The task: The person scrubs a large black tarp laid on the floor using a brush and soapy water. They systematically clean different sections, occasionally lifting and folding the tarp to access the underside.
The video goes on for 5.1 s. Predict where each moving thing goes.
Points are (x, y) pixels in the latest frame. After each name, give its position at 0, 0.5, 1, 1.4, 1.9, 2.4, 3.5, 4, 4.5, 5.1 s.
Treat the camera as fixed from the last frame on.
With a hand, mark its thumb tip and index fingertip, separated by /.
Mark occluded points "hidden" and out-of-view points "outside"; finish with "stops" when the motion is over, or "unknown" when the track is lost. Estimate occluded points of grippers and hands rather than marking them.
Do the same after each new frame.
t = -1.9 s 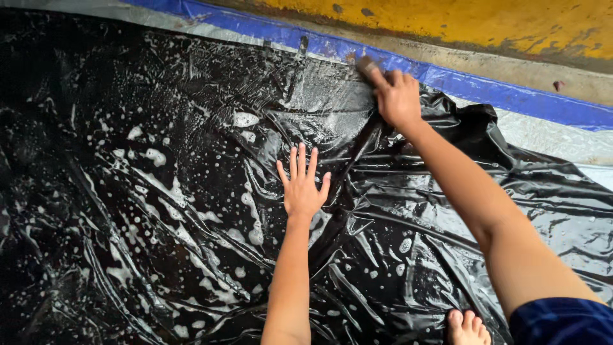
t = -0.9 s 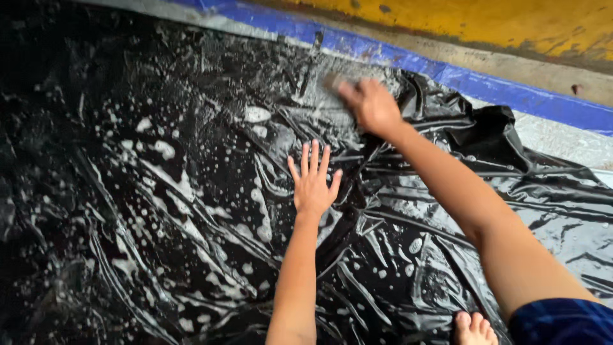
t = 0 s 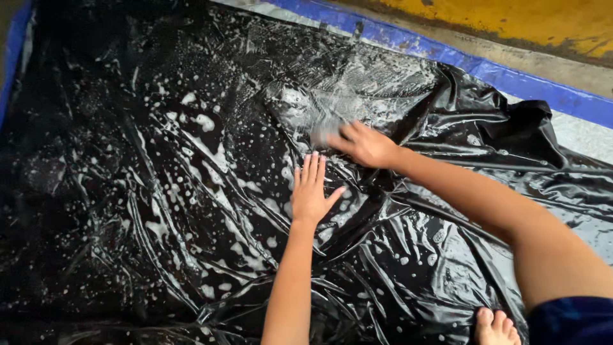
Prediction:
wooden scrub brush: (331, 140) (388, 134) (383, 141) stops
left hand: (346, 196)/(324, 162) (365, 198)/(346, 162) (409, 218)/(409, 193) (408, 206)/(408, 201) (431, 239)/(425, 225) (447, 224)/(442, 210) (499, 180)/(496, 181) (475, 203)/(476, 197) (454, 211)/(454, 204) (431, 245)/(418, 216)
right hand: (342, 153)/(320, 142) (390, 148)/(375, 130) (405, 169)/(401, 148) (442, 164)/(439, 163) (453, 176)/(460, 167) (465, 151)/(471, 128) (530, 117)/(523, 110) (474, 172)/(486, 162) (460, 197)/(456, 188) (418, 236)/(413, 218)

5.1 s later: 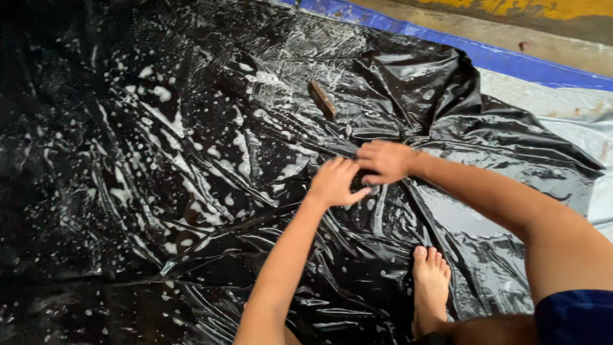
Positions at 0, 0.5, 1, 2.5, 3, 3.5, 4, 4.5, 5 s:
wooden scrub brush: (322, 100) (322, 100) (299, 119) (265, 120) (277, 72) (257, 83) (311, 109) (326, 129) (338, 130)
left hand: (371, 195)/(361, 172) (342, 209)/(335, 200) (309, 191)/(279, 170) (309, 176)/(290, 158) (282, 173)/(260, 152) (277, 167)/(262, 153) (293, 172)/(278, 151) (327, 167)/(327, 154) (343, 173)/(347, 165)
right hand: (360, 189)/(356, 174) (323, 144)/(328, 133) (309, 131)/(300, 115) (275, 126)/(251, 118) (278, 91)/(273, 63) (271, 100)/(252, 79) (328, 103)/(316, 85) (336, 143)/(320, 133) (349, 143)/(332, 131)

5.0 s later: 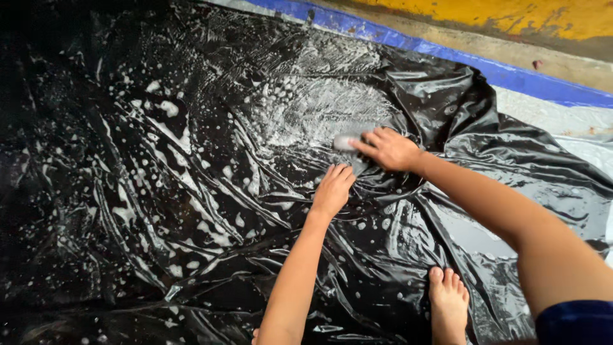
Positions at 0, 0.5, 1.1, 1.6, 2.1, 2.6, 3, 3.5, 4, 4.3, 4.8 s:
wooden scrub brush: (352, 144) (376, 119) (391, 72) (358, 78) (391, 66) (434, 71) (427, 88) (385, 130) (378, 141) (369, 147) (366, 145)
left hand: (355, 187)/(359, 178) (359, 194)/(356, 188) (363, 170)/(348, 146) (368, 159)/(356, 133) (366, 157)/(356, 132) (383, 175)/(385, 155) (384, 180)/(386, 157) (382, 178)/(383, 157) (367, 179)/(345, 149) (365, 180)/(347, 154) (360, 182)/(345, 155)
right hand: (363, 157)/(345, 144) (382, 134)/(364, 115) (385, 91)/(386, 65) (363, 95)/(352, 78) (392, 76)/(387, 56) (426, 86)/(435, 57) (426, 103)/(426, 80) (387, 148)/(375, 130) (385, 153)/(368, 139) (375, 164)/(360, 149) (382, 160)/(360, 147)

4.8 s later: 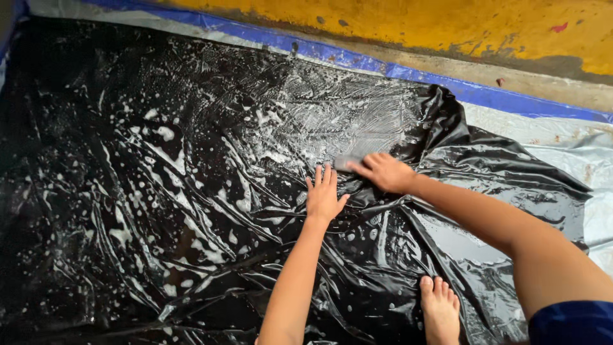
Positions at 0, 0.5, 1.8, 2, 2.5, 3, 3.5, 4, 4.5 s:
wooden scrub brush: (353, 166) (338, 162) (285, 170) (271, 187) (243, 175) (244, 148) (272, 181) (313, 209) (366, 163)
left hand: (350, 201)/(335, 175) (346, 198)/(334, 180) (293, 225)/(258, 194) (291, 230)/(252, 197) (289, 243)/(266, 204) (266, 220)/(265, 214) (263, 214)/(246, 196) (286, 212)/(261, 194) (333, 211)/(323, 186)
right hand: (369, 179)/(348, 168) (347, 171)/(327, 162) (295, 189)/(277, 177) (279, 199)/(259, 189) (254, 184)/(229, 177) (249, 164)/(236, 146) (284, 188)/(267, 175) (329, 214)/(307, 213) (370, 178)/(351, 165)

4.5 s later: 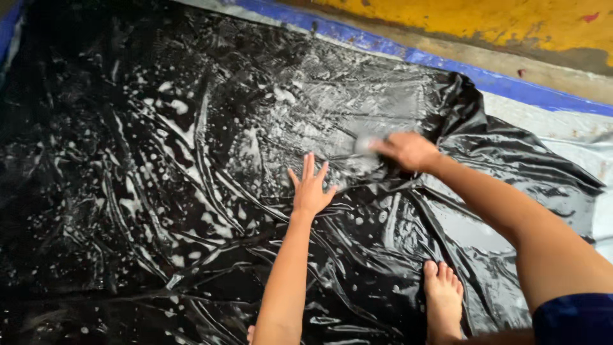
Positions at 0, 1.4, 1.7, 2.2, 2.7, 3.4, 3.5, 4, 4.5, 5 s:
wooden scrub brush: (374, 146) (455, 114) (462, 107) (437, 91) (456, 86) (472, 97) (463, 105) (420, 139) (407, 137) (424, 132)
left hand: (339, 193)/(329, 168) (418, 182)/(425, 178) (420, 187)/(424, 174) (430, 186)/(422, 163) (431, 188)/(423, 160) (425, 189)/(427, 169) (425, 189)/(427, 170) (418, 191)/(417, 173) (384, 187)/(382, 171) (370, 193)/(374, 185)
right hand: (377, 162)/(359, 148) (450, 132)/(455, 106) (454, 122)/(460, 95) (425, 103)/(430, 77) (445, 100)/(464, 76) (461, 115)/(476, 90) (451, 125)/(465, 100) (423, 157)/(416, 137) (412, 154)/(401, 133) (418, 151)/(425, 125)

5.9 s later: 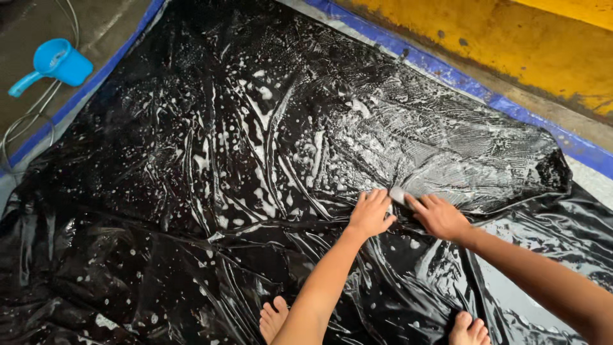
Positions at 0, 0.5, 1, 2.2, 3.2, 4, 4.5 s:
wooden scrub brush: (404, 198) (400, 164) (357, 191) (307, 127) (414, 197) (446, 201) (446, 201)
large black tarp: (306, 187) (306, 187) (306, 187) (306, 187) (306, 187) (318, 185) (319, 171)
left hand: (399, 224)/(390, 206) (381, 217)/(365, 197) (358, 210)/(352, 206) (292, 187)/(290, 184) (371, 206)/(372, 184) (499, 228)/(511, 202) (504, 221)/(500, 211)
right hand: (412, 219)/(403, 199) (399, 183)/(399, 159) (366, 211)/(356, 193) (308, 141)/(300, 120) (419, 216)/(410, 200) (530, 184)/(539, 173) (565, 189)/(562, 183)

